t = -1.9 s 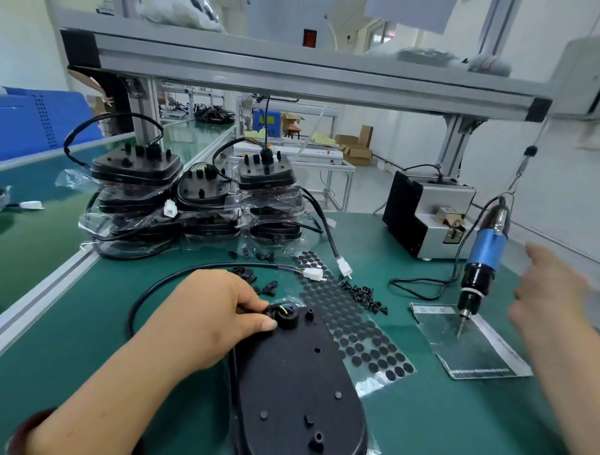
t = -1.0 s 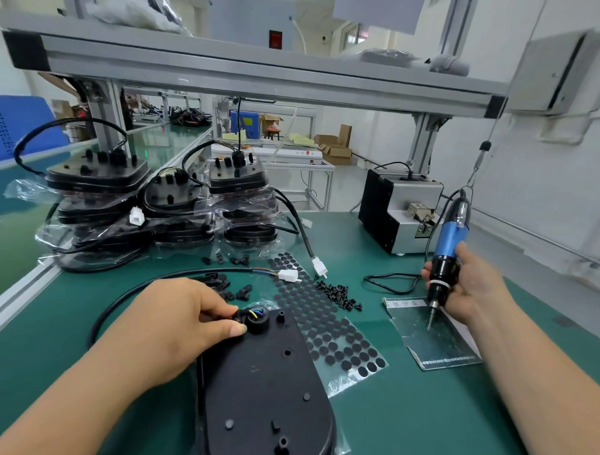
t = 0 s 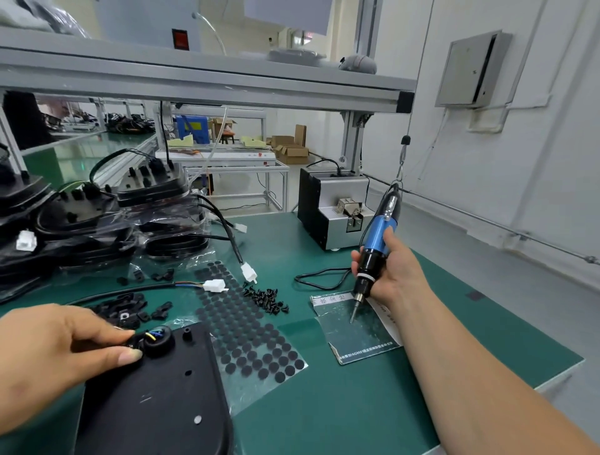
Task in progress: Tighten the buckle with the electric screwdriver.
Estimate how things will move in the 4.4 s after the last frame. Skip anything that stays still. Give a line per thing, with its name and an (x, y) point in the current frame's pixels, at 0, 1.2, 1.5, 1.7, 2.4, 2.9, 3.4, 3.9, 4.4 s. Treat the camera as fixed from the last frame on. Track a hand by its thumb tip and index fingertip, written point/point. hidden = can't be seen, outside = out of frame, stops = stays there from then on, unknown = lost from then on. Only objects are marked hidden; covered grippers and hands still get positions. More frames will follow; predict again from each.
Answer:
blue and black electric screwdriver: (377, 240) (229, 213) (192, 194) (184, 192) (122, 178) (107, 193) (107, 192) (95, 193) (75, 190)
black oval base with cable: (155, 399) (160, 409) (162, 408) (165, 407) (175, 412) stops
left hand: (118, 363)/(115, 356) (143, 361)/(126, 359) (146, 356)/(126, 359) (148, 353)/(140, 345) (146, 348)/(137, 341) (145, 346)/(135, 342) (146, 346)/(145, 329) (145, 344)/(143, 332) (141, 350)/(147, 332)
right hand: (381, 226)/(363, 240) (210, 200)/(209, 209) (206, 164)/(166, 188) (186, 158)/(165, 180) (86, 157)/(99, 163) (56, 174)/(78, 173) (60, 176)/(80, 175) (40, 176)/(70, 174) (3, 214)/(34, 180)

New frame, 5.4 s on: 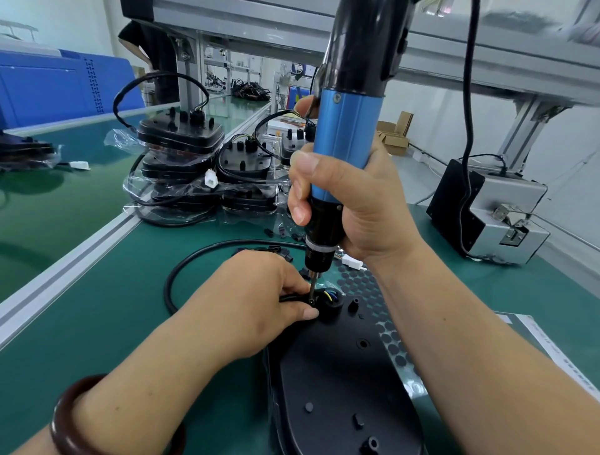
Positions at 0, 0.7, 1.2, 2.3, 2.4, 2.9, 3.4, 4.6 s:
blue and black electric screwdriver: (345, 139) (352, 142) (351, 143) (355, 144) (355, 146) (349, 147) (384, 128) (486, 197)
black oval base with cable: (343, 375) (339, 382) (339, 382) (339, 380) (340, 381) (339, 381) (343, 378) (386, 350)
left hand: (320, 305)/(310, 293) (319, 301)/(319, 289) (319, 299)/(318, 288) (314, 304)/(322, 290) (314, 304)/(324, 291) (314, 301)/(322, 294) (308, 305)/(321, 282) (471, 247)/(452, 234)
right hand: (287, 160)/(292, 117) (292, 156)/(295, 114) (291, 157)/(295, 119) (289, 166)/(292, 129) (294, 163)/(300, 144) (292, 165)/(302, 134) (321, 138)/(330, 129) (460, 168)/(442, 184)

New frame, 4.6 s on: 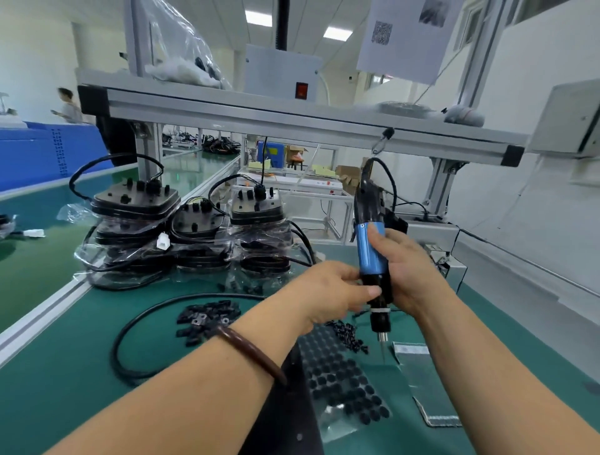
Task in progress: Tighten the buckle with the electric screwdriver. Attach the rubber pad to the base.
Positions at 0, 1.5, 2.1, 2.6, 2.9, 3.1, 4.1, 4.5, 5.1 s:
blue and black electric screwdriver: (372, 251) (436, 277) (460, 286) stops
clear sheet of black rubber pads: (336, 371) (336, 371) (336, 371) (320, 376) (318, 372) (317, 371) (317, 367) (317, 365) (315, 358)
left hand: (378, 290)/(369, 279) (289, 280)/(306, 266) (269, 298)/(274, 302) unknown
right hand: (367, 224)/(358, 237) (449, 239)/(424, 258) (363, 238)/(359, 226) (300, 315)/(285, 306) (299, 312)/(286, 298) (300, 313)/(285, 298) (305, 296)/(300, 310) (307, 296)/(301, 306) (312, 291)/(306, 302)

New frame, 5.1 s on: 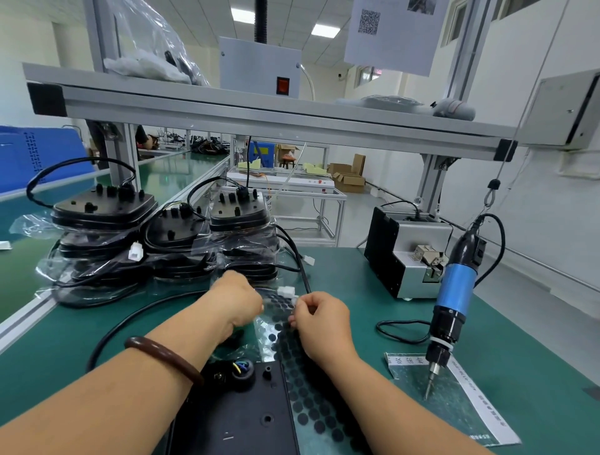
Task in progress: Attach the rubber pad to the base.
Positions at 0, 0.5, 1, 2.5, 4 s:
round black rubber pad: hidden hidden (276, 296) (270, 408) (266, 420)
left hand: (254, 302)/(244, 285) (273, 303)/(271, 274) (252, 298)/(265, 276) (230, 372)/(231, 354) (235, 423)/(232, 401)
right hand: (299, 301)/(292, 313) (294, 297)/(283, 308) (284, 289)/(275, 294) (270, 400)/(269, 403) (269, 412)/(272, 429)

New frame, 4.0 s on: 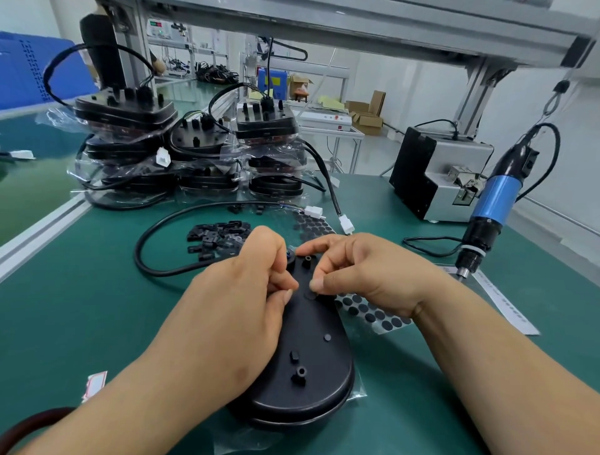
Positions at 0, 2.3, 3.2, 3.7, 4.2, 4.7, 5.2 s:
black oval base with cable: (298, 340) (298, 340) (298, 340) (298, 340) (298, 340) (281, 321) (280, 329)
left hand: (285, 291)/(287, 265) (305, 293)/(294, 297) unknown
right hand: (310, 292)/(319, 299) (319, 225)/(323, 240) (276, 179)/(274, 185) (290, 120)/(287, 141) (290, 203)/(275, 193) (281, 244)/(275, 240) (333, 293)/(323, 275)

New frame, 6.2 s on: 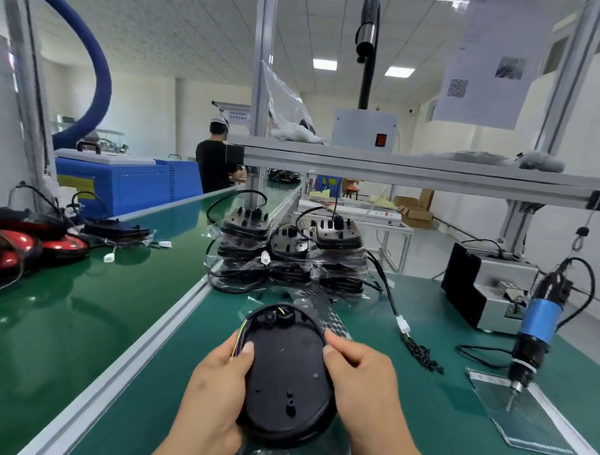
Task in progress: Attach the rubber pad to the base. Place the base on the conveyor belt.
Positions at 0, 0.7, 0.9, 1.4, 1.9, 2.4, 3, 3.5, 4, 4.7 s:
black oval base with cable: (286, 373) (301, 380) (285, 366) (258, 346) (194, 313) (59, 333) outside outside outside hidden
small black buckle: (270, 317) (286, 329) (270, 318) hidden hidden hidden hidden hidden hidden hidden
clear sheet of black rubber pads: (326, 317) (342, 330) (356, 338) (360, 350) stops
left hand: (256, 345)/(271, 327) (269, 351)/(272, 333) (254, 344)/(264, 328) (222, 320)/(221, 305) (150, 304)/(137, 284) outside outside outside outside (223, 244)/(208, 228)
right hand: (324, 346)/(320, 336) (338, 339)/(338, 349) (346, 342)/(354, 352) (302, 336)/(282, 341) (237, 302)/(224, 324) (127, 315)/(132, 322) (16, 336)/(32, 344) outside outside (243, 255)/(241, 264)

